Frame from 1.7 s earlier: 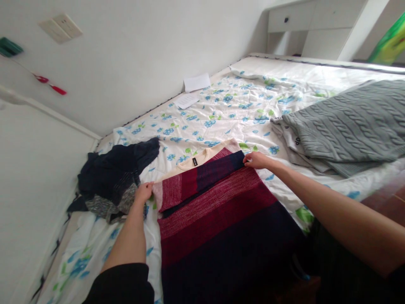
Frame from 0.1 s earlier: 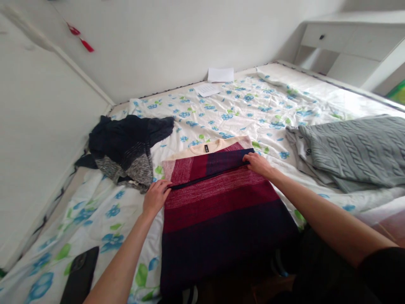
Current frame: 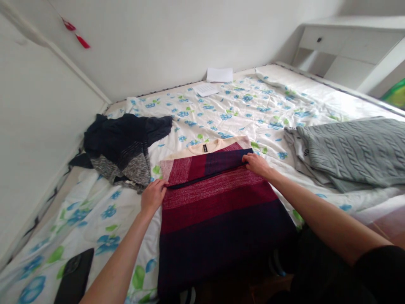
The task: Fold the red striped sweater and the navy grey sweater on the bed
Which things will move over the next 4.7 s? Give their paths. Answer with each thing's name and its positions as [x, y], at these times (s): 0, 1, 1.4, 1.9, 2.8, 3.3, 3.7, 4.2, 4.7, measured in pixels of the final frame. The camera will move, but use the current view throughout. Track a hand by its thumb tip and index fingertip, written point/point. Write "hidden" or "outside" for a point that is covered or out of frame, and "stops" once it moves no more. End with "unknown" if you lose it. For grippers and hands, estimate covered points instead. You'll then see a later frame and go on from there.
red striped sweater: [220, 205] [220, 203] [222, 203] [221, 203] [222, 200] [222, 208] [225, 216] stops
left hand: [165, 187]/[169, 185] [172, 186]/[174, 181] [173, 184]/[177, 180] [179, 184]/[180, 183] [167, 190]/[168, 185] [179, 227]/[172, 230] [181, 262]/[170, 260] [178, 289]/[158, 288] [176, 283]/[156, 284]
right hand: [248, 164]/[243, 162] [248, 165]/[246, 164] [249, 165]/[246, 163] [249, 164]/[246, 164] [257, 162]/[255, 159] [255, 199]/[262, 196] [267, 208]/[276, 206] [284, 229]/[298, 222] [282, 224]/[297, 218]

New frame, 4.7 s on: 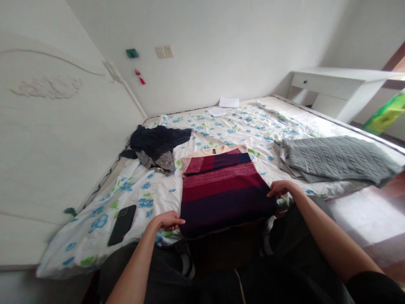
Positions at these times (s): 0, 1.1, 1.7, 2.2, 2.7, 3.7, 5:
left hand: [189, 221]/[175, 226] [189, 195]/[182, 195] [181, 174]/[183, 176] [183, 166]/[186, 167] [190, 146]/[188, 144] [191, 202]/[185, 201] [182, 193]/[178, 193]

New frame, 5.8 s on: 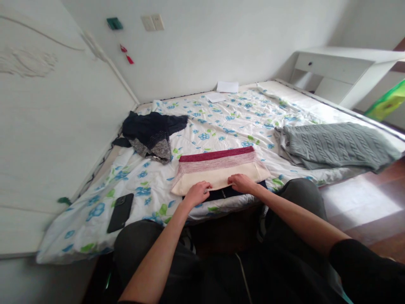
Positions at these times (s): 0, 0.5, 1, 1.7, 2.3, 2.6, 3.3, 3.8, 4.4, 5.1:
left hand: [207, 193]/[212, 189] [204, 177]/[207, 177] [207, 184]/[209, 185] [208, 202]/[210, 200] [191, 196]/[197, 192] [196, 194]/[196, 195] [203, 197]/[205, 196] [200, 200]/[203, 196] [211, 193]/[210, 193] [209, 197]/[209, 197]
right hand: [234, 186]/[229, 185] [233, 173]/[229, 173] [227, 189]/[224, 183] [230, 193]/[226, 192] [258, 181]/[248, 179] [256, 179]/[251, 180] [249, 186]/[244, 186] [251, 190]/[244, 189] [240, 188]/[235, 185] [242, 192]/[238, 189]

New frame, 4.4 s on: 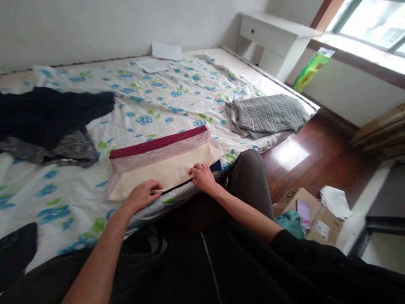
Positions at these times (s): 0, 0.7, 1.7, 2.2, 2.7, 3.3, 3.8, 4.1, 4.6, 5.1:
right hand: [195, 176]/[190, 174] [198, 179]/[194, 178] [212, 159]/[219, 158] [222, 164]/[225, 162] [224, 162]/[224, 161] [214, 155]/[217, 149] [219, 154]/[217, 147] [210, 172]/[203, 171] [203, 165]/[197, 167] [213, 164]/[207, 163]

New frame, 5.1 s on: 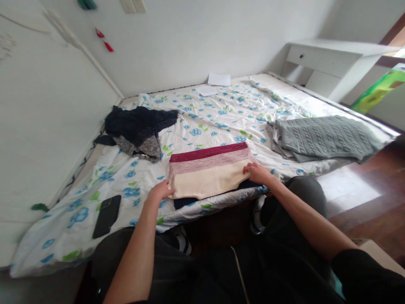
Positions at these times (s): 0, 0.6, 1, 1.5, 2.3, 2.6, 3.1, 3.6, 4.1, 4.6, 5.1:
left hand: [171, 192]/[169, 184] [199, 188]/[202, 184] [193, 192]/[194, 187] [179, 165]/[175, 168] [178, 156]/[175, 159] [179, 163]/[175, 165] [184, 186]/[178, 185] [177, 196]/[169, 182] [189, 170]/[185, 156] [189, 173]/[184, 160] [190, 173]/[187, 160]
right hand: [251, 177]/[244, 174] [236, 183]/[231, 184] [243, 180]/[240, 178] [241, 151]/[246, 152] unknown

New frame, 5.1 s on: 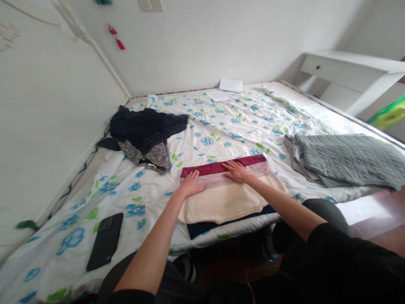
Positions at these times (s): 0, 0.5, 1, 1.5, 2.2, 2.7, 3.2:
right hand: [224, 173]/[222, 164] [257, 157]/[256, 155] [256, 155]/[257, 156] [248, 156]/[251, 156] [181, 175]/[187, 174] [209, 166]/[218, 169] [248, 160]/[258, 161]

